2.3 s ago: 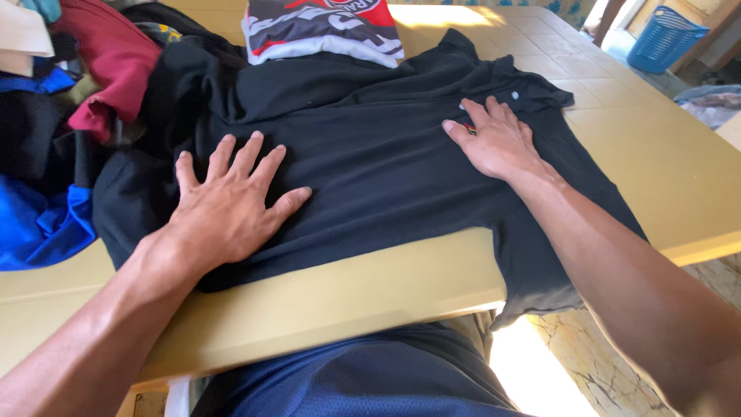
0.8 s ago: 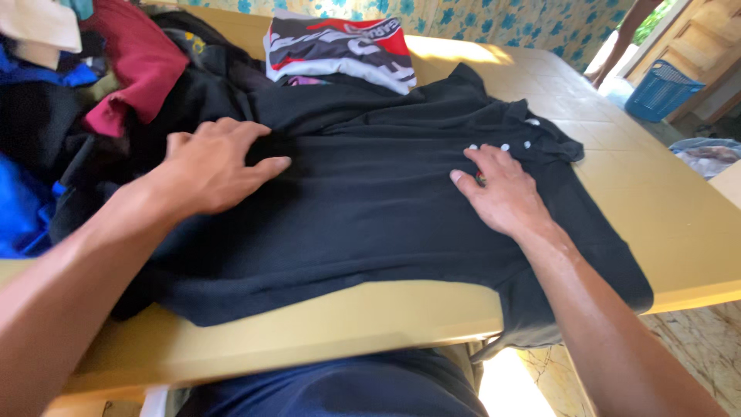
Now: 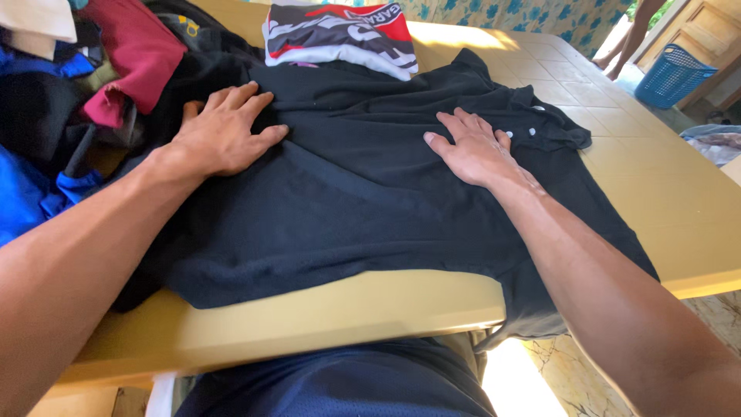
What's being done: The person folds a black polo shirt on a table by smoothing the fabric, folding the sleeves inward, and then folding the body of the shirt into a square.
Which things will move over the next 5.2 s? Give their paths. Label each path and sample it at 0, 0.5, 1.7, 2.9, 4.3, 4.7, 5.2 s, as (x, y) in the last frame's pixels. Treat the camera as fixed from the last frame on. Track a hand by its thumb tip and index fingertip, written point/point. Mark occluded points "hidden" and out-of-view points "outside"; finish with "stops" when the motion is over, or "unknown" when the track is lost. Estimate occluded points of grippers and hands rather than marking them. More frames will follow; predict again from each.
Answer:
black polo shirt: (365, 171) (356, 160) (343, 152) (348, 150) (363, 173) (381, 175) (391, 165)
left hand: (283, 132)/(267, 91) (272, 116)/(253, 78) (217, 262)/(233, 222) (117, 208)/(139, 189) (111, 204)/(120, 198) (222, 154)/(201, 133) (288, 176)/(263, 128)
right hand: (430, 137)/(443, 112) (446, 112)/(456, 95) (323, 231)/(327, 223) (538, 204)/(525, 193) (517, 219)/(525, 207) (528, 153)/(526, 138) (529, 141)/(536, 119)

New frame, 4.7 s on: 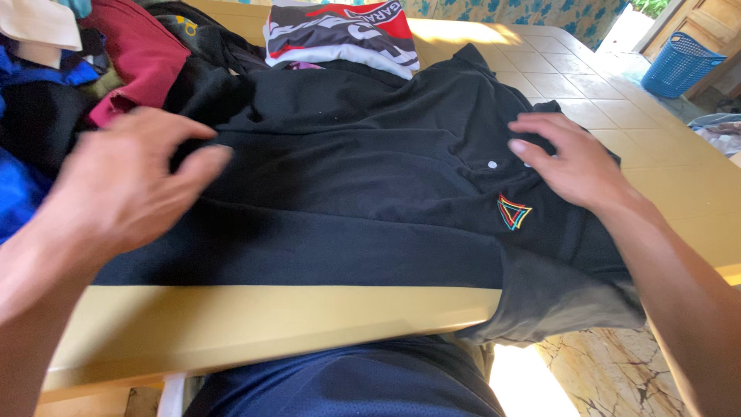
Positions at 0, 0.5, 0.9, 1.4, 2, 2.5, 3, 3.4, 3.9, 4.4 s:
black polo shirt: (370, 171) (383, 162) (398, 159) (398, 166) (409, 165) (420, 156) (418, 156) (414, 161) (431, 160) (427, 158)
left hand: (207, 152)/(186, 130) (278, 174)/(251, 126) (295, 154)/(272, 117) (257, 188)/(238, 148) (393, 173)/(381, 134) (425, 172)/(411, 132) (423, 173)/(409, 132) (468, 159)/(457, 131) (645, 172)/(666, 135) (644, 172)/(633, 167)
right hand: (520, 147)/(518, 132) (521, 135)/(529, 113) (544, 125)/(552, 110) (513, 196)/(533, 157) (614, 182)/(626, 177) (631, 191)/(637, 182) (652, 144)/(657, 139) (650, 149)/(660, 153) (665, 168)/(679, 147) (680, 165)/(695, 145)

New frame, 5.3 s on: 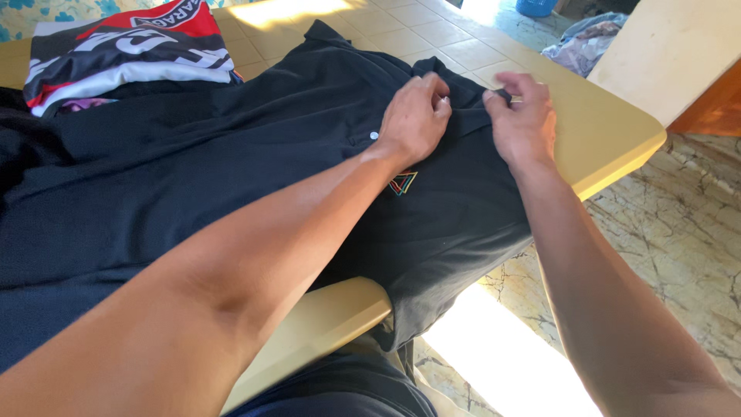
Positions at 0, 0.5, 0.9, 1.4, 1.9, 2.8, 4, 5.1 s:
black polo shirt: (264, 169) (270, 140) (259, 149) (263, 146) (260, 138) (260, 165) (258, 171) (257, 192)
left hand: (445, 100)/(443, 91) (460, 108)/(454, 93) (407, 85)/(395, 79) (399, 88)/(402, 80) (406, 62)/(398, 65) (474, 111)/(458, 107) (489, 249)/(501, 193) (266, 170)/(256, 128)
right hand: (494, 90)/(508, 76) (492, 110)/(495, 93) (489, 113)/(494, 98) (493, 113)/(498, 92) (503, 101)/(513, 82) (481, 140)/(513, 120) (492, 126)/(489, 106) (402, 105)/(393, 95)

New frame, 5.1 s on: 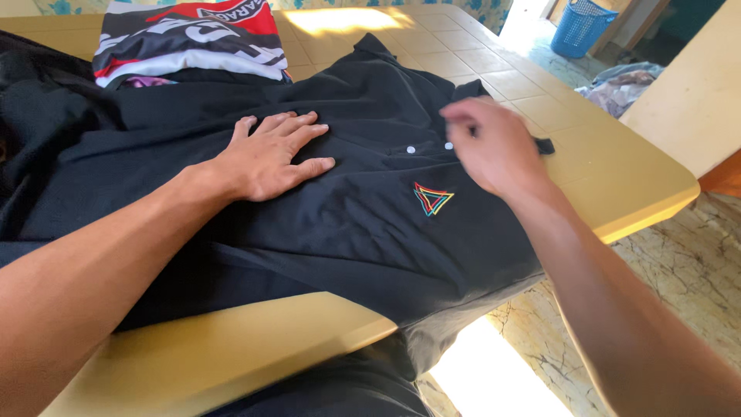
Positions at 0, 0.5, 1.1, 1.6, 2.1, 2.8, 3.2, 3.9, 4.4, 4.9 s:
black polo shirt: (313, 185) (317, 159) (279, 169) (250, 202) (262, 206) (278, 206) (287, 197) (276, 195) (270, 194) (266, 182)
left hand: (327, 166)/(321, 126) (262, 146)/(260, 110) (193, 256)/(179, 224) (30, 411)/(46, 402) (140, 249)/(121, 185) (122, 194)/(93, 149) (121, 182)/(92, 141) (169, 217)/(150, 167) (330, 206)/(324, 162) (387, 195)/(378, 148)
right hand: (464, 126)/(455, 116) (424, 118)/(422, 96) (350, 205)/(352, 184) (341, 306)/(338, 287) (366, 203)/(375, 161) (412, 170)/(436, 142) (415, 119)/(431, 100) (448, 146)/(467, 119) (466, 161)/(494, 142) (495, 178)/(523, 150)

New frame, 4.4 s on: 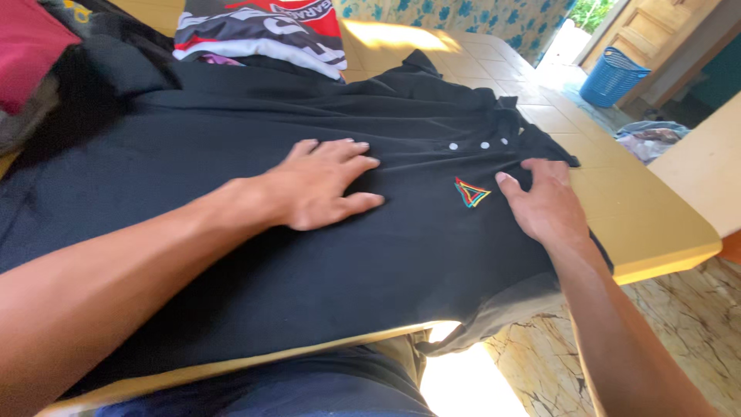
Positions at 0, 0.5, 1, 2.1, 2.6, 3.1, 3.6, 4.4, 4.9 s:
black polo shirt: (313, 180) (309, 168) (312, 164) (298, 149) (302, 150) (332, 154) (329, 159) (334, 155) (320, 149)
left hand: (375, 198)/(370, 158) (429, 197)/(421, 152) (431, 196)/(418, 150) (402, 164)/(384, 125) (400, 162)/(384, 124) (515, 194)/(516, 161) (554, 205)/(551, 170) (555, 187)/(545, 167) (401, 239)/(403, 188)
right hand: (502, 178)/(529, 165) (527, 199)/(554, 177) (487, 158)/(502, 144) (468, 171)/(467, 146) (509, 182)/(526, 155) (575, 215)/(582, 204) (597, 239)/(612, 246) (593, 215)/(615, 205) (507, 190)/(533, 167)

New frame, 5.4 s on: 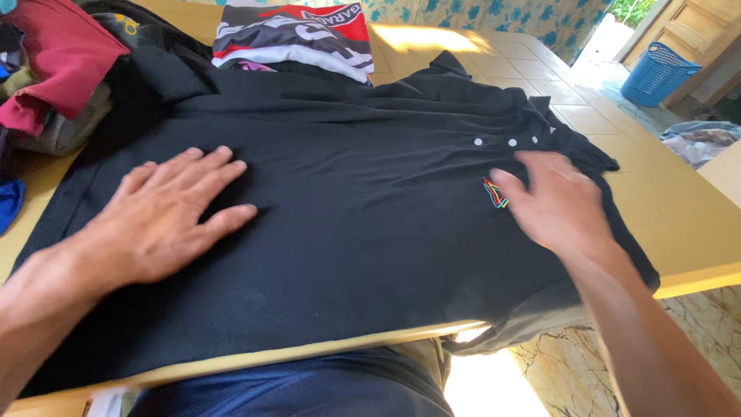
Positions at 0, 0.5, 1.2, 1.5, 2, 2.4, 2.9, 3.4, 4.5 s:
black polo shirt: (342, 176) (342, 176) (342, 176) (342, 176) (332, 192) (327, 188) (317, 183) (318, 178) (338, 173)
left hand: (241, 218)/(238, 161) (192, 219)/(180, 173) (267, 246)/(260, 194) (266, 244)/(259, 194) (269, 248)/(262, 197) (267, 257)/(261, 201) (238, 296)/(254, 262) (155, 246)/(177, 234) (45, 217)/(70, 205)
right hand: (501, 177)/(525, 155) (424, 168)/(439, 137) (343, 312)/(341, 263) (340, 359)/(326, 302) (334, 292)/(338, 282) (330, 280)/(320, 272) (335, 266)/(325, 260) (420, 281)/(393, 247) (523, 222)/(525, 218)

